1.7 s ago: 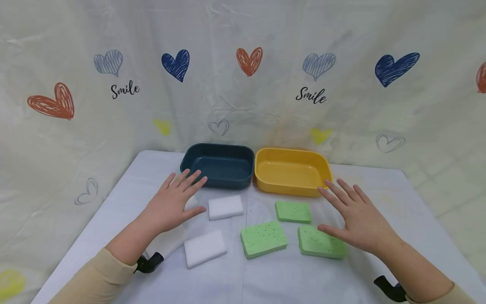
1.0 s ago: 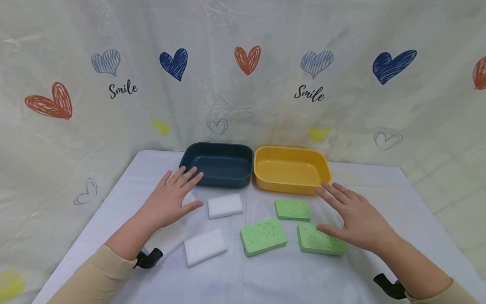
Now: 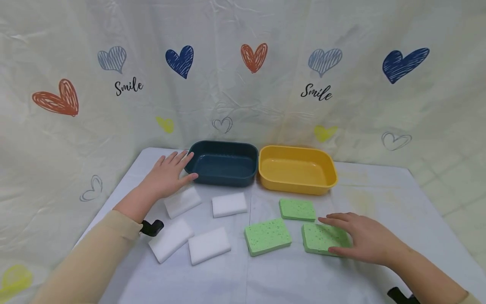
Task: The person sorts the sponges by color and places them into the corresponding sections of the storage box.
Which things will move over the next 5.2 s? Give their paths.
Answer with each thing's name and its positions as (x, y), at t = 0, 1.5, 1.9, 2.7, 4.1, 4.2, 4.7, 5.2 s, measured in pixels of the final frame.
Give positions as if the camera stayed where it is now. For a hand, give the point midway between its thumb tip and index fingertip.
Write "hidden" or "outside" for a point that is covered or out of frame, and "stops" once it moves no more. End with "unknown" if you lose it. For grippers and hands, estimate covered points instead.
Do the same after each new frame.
green sponge: (326, 239) (327, 239) (327, 236) (315, 211) (239, 156) (233, 156) (222, 166) (221, 166)
right hand: (330, 236) (338, 246) (341, 242) (330, 219) (250, 160) (245, 160) (232, 166) (231, 165)

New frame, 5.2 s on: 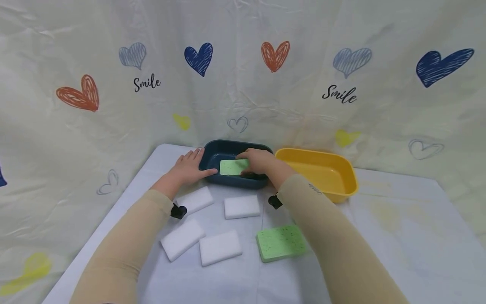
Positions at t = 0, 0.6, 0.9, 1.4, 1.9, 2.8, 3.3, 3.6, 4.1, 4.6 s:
green sponge: (281, 242) (281, 242) (281, 242) (281, 242) (281, 242) (280, 243) (284, 212) (278, 187) (261, 164) (246, 165)
right hand: (244, 166) (254, 163) (268, 173) (295, 208) (299, 236) (300, 244) (304, 219) (298, 195) (278, 170) (262, 170)

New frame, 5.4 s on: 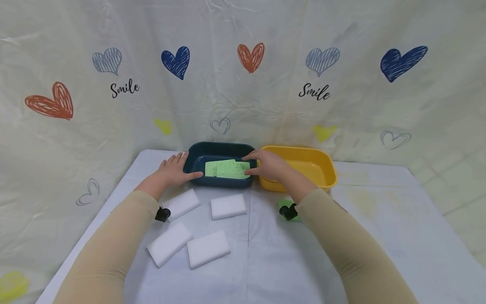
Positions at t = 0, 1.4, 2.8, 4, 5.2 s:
green sponge: (290, 209) (290, 209) (295, 210) (237, 164) (209, 162)
right hand: (250, 167) (310, 202) (311, 214) (252, 167) (221, 163)

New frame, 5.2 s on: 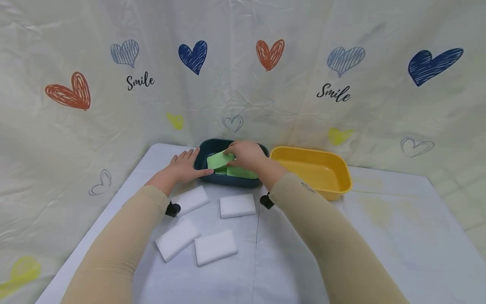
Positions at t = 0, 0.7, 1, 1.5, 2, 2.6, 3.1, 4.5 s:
right hand: (232, 161) (231, 162) (236, 159) (259, 159) (292, 163) (342, 176) (352, 178) (351, 180)

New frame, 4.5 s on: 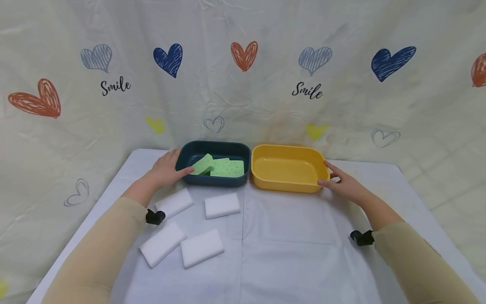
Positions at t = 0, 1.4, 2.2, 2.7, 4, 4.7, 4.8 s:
white sponge: (222, 205) (222, 205) (222, 201) (226, 192) (273, 165) (279, 171) (278, 172)
left hand: (193, 158) (218, 210) (220, 205) (222, 195) (273, 168) (278, 172) (278, 171)

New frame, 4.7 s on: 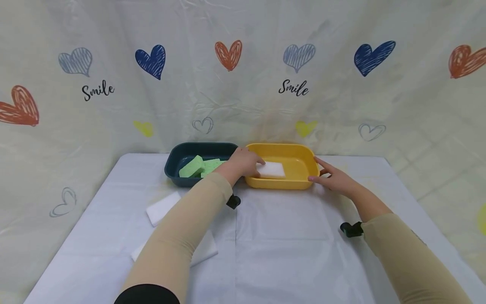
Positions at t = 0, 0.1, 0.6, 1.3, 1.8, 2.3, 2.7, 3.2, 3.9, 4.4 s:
white sponge: hidden hidden hidden hidden (166, 209) (166, 209) (166, 209) (166, 208) (166, 208) (157, 200)
left hand: (269, 170) (269, 170) (269, 164) (244, 164) (208, 182) (176, 200) (167, 213) (166, 215) (164, 215) (154, 208)

